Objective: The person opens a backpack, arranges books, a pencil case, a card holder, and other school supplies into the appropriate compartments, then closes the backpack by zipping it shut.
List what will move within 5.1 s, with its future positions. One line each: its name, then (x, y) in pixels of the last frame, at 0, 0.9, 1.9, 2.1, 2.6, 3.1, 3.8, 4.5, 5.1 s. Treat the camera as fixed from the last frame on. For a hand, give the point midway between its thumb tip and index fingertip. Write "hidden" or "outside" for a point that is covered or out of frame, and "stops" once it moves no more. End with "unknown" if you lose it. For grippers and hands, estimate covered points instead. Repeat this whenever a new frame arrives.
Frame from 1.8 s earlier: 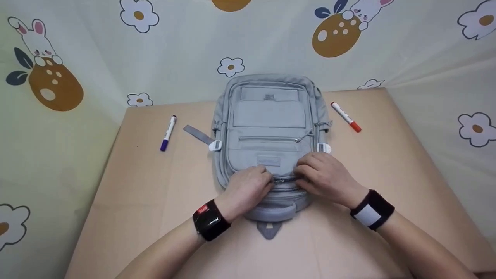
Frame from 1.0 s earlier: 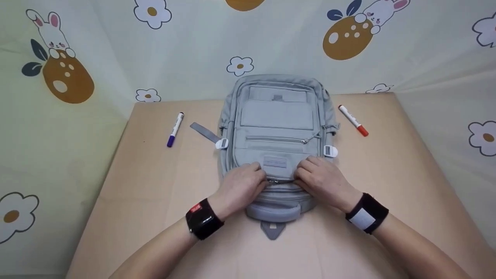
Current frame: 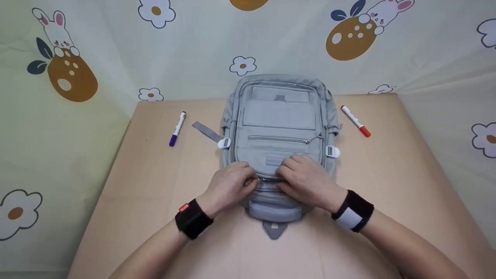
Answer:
left hand: (252, 183) (231, 170) (226, 165) (226, 162) (225, 141) (227, 133) (248, 166) (247, 121) (250, 116)
right hand: (277, 182) (270, 179) (249, 168) (249, 169) (248, 170) (249, 170) (294, 173) (328, 118) (359, 130)

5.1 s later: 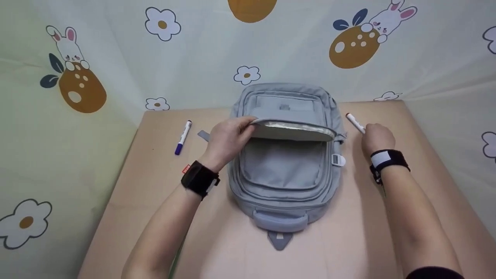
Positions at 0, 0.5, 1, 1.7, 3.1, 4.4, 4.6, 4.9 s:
white marker with red cap: (360, 127) (365, 123) (356, 139) (311, 155) (310, 149) stops
white marker with purple cap: (183, 137) (183, 137) (183, 137) (183, 137) (183, 137) (184, 136) (185, 136) (195, 140)
left hand: (253, 125) (252, 127) (252, 126) (252, 126) (252, 129) (177, 147) (177, 148) (187, 152)
right hand: (365, 137) (370, 135) (366, 154) (319, 168) (315, 135) (310, 134) stops

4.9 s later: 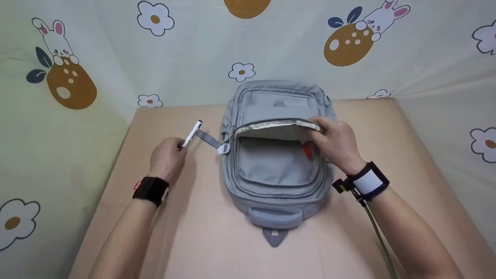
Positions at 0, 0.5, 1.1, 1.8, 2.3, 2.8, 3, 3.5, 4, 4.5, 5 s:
white marker with purple cap: (189, 137) (233, 164) (274, 150) (275, 150) (275, 157) hidden hidden hidden hidden hidden hidden
left hand: (182, 150) (221, 175) (270, 160) (273, 157) (243, 156) (252, 165) (251, 171) (246, 159) (232, 138) (228, 140) (224, 158)
right hand: (305, 128) (305, 127) (304, 128) (304, 135) (300, 148) (298, 163) (292, 176) (288, 175) (282, 164) (279, 164) unknown

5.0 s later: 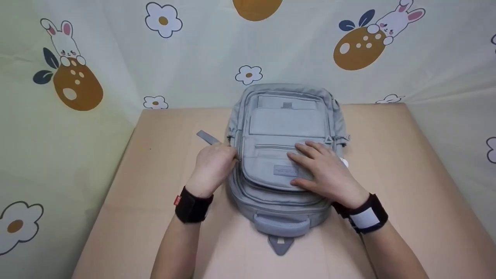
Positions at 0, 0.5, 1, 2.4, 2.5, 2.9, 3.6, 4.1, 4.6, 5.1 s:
left hand: (230, 162) (229, 169) (230, 169) (250, 180) (251, 179) (252, 177) (248, 181) (254, 182) (286, 188) (286, 187)

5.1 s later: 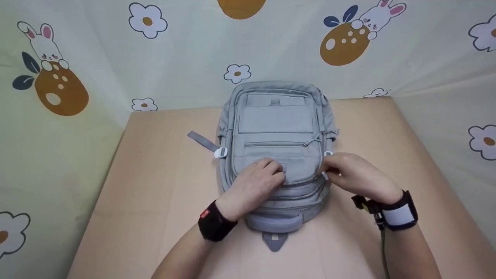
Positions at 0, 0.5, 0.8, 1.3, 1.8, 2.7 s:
left hand: (278, 184) (278, 184) (282, 184) (304, 180) (300, 178) (298, 179)
right hand: (322, 176) (322, 170) (324, 172) (324, 173) (326, 169) (327, 140)

